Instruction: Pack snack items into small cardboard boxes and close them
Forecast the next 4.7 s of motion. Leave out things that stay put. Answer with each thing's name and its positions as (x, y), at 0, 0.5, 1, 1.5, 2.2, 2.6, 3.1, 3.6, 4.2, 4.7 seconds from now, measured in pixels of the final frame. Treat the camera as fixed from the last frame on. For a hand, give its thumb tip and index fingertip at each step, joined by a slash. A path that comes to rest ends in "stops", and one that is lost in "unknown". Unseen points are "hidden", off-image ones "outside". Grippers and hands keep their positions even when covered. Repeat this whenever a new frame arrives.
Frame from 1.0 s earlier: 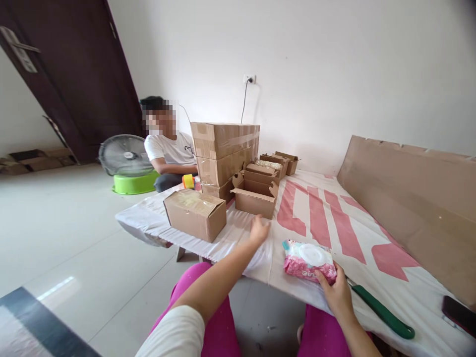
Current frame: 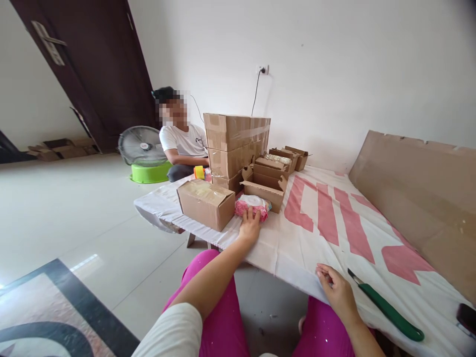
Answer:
small taped cardboard box: (206, 203) (206, 203) (207, 204) (255, 232) (320, 253) (322, 251) (318, 244) stops
green utility knife: (388, 308) (388, 308) (388, 308) (388, 308) (388, 308) (388, 308) (387, 293) (315, 224) (323, 230) (370, 247)
left hand: (259, 225)/(259, 211) (262, 227)/(263, 212) (191, 183)/(187, 189) (239, 211)/(230, 218) (290, 262)/(282, 246) (295, 245)/(295, 229) (296, 246)/(296, 236) stops

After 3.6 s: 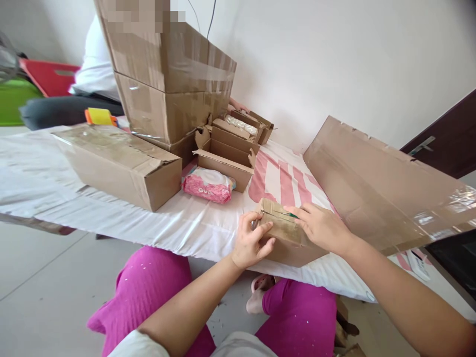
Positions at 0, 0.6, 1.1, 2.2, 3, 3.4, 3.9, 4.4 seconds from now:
green utility knife: (296, 216) (301, 220) (335, 232) (324, 261) (324, 261) (332, 268) stops
small white label strip: hidden hidden hidden (253, 218) (251, 219) (292, 272) (381, 288) (372, 297)
left hand: (272, 237)/(271, 225) (271, 238)/(271, 225) (271, 237)/(271, 224) (250, 229)/(255, 214) (252, 217)/(245, 217) (279, 263)/(281, 265) (288, 269)/(294, 267) (278, 259)/(285, 259)
right hand: (297, 219)/(286, 208) (304, 222)/(297, 220) (339, 234)/(329, 229) (316, 256)/(321, 256) (317, 255)/(320, 253) (313, 284)/(308, 267) (378, 278)/(373, 286) (389, 287)/(392, 290)

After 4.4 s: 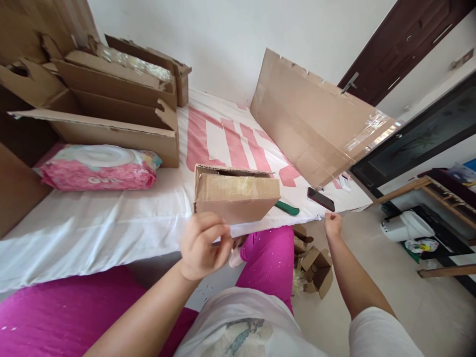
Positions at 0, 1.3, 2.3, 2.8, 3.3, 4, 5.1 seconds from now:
small taped cardboard box: (235, 194) (240, 194) (237, 190) (228, 194) (180, 179) (188, 190) (182, 196)
white Super Meal snack pouch: hidden (236, 188) (228, 187) (248, 146) (266, 194) (237, 228) (237, 228)
left hand: (226, 227)/(228, 226) (202, 208)/(215, 213) (192, 205)/(201, 193) (179, 197)/(179, 202) (117, 188)/(113, 205) (121, 188)/(108, 215) (120, 191)/(106, 217)
right hand: (328, 206)/(330, 207) (274, 189)/(273, 183) (236, 182)/(231, 175) (271, 154)/(276, 153) (270, 189)/(271, 189) (262, 170)/(261, 158) (180, 162)/(186, 161)

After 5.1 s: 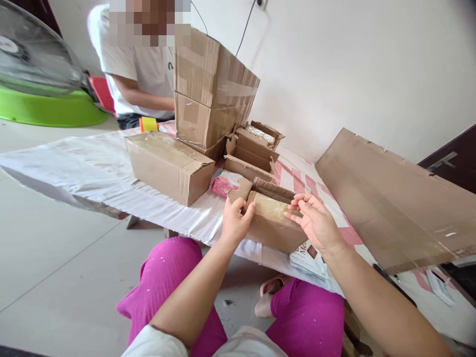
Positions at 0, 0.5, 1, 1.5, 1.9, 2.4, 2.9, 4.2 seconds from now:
small taped cardboard box: (277, 218) (275, 218) (279, 221) (279, 222) (282, 219) (288, 220) (285, 224) (282, 220)
left hand: (252, 203)/(242, 214) (254, 204)/(243, 215) (257, 206)/(246, 216) (256, 205)/(246, 216) (258, 207)/(248, 217) (258, 208)/(255, 209) (260, 220)/(260, 224) (266, 220)/(264, 220)
right hand: (300, 200)/(298, 199) (296, 196)/(293, 198) (287, 218)/(280, 219) (284, 219)/(283, 223) (288, 204)/(287, 206) (316, 183)/(319, 181) (298, 215)/(290, 215) (278, 196)/(276, 198)

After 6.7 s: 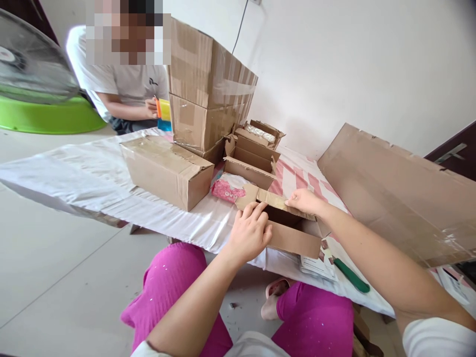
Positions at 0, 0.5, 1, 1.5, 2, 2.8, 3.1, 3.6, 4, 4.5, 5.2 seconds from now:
small taped cardboard box: (286, 223) (285, 225) (285, 225) (287, 225) (285, 225) (285, 225) (286, 225) (285, 224) (286, 227) (288, 224) (254, 221)
left hand: (268, 225)/(267, 224) (268, 226)/(267, 224) (268, 224)/(267, 223) (268, 224)/(267, 224) (269, 224)/(267, 223) (269, 224)/(268, 222) (269, 224)/(268, 223) (268, 224)/(267, 223) (268, 225)/(268, 224) (268, 223)/(266, 223) (237, 213)/(229, 218)
right hand: (283, 204)/(294, 205) (283, 209)/(285, 209) (284, 219)/(289, 221) (292, 200)/(289, 196) (277, 209)/(278, 204) (278, 211)/(277, 203) (281, 204)/(279, 202) (277, 200)/(277, 200) (287, 211)/(285, 212) (338, 228)/(346, 233) (335, 265)/(336, 272)

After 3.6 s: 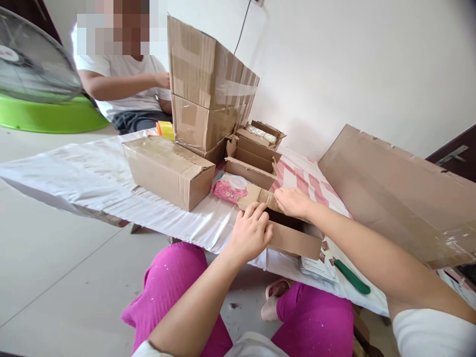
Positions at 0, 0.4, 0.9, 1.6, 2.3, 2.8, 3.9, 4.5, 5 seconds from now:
small taped cardboard box: (286, 225) (287, 227) (289, 225) (256, 221) (240, 206) (241, 200) (246, 193) (251, 185) (251, 185)
left hand: (270, 224)/(268, 223) (269, 226)/(269, 224) (269, 223)/(267, 224) (238, 213)/(231, 218) (239, 231)/(226, 233) (243, 220)/(233, 222) (244, 219)/(239, 220) unknown
right hand: (278, 201)/(278, 200) (288, 211)/(286, 213) (340, 229)/(347, 234) (336, 266)/(336, 273) (328, 269)/(329, 274) (327, 269)/(329, 274) (330, 229)/(330, 229) (271, 153)/(270, 143) (272, 152)/(271, 152)

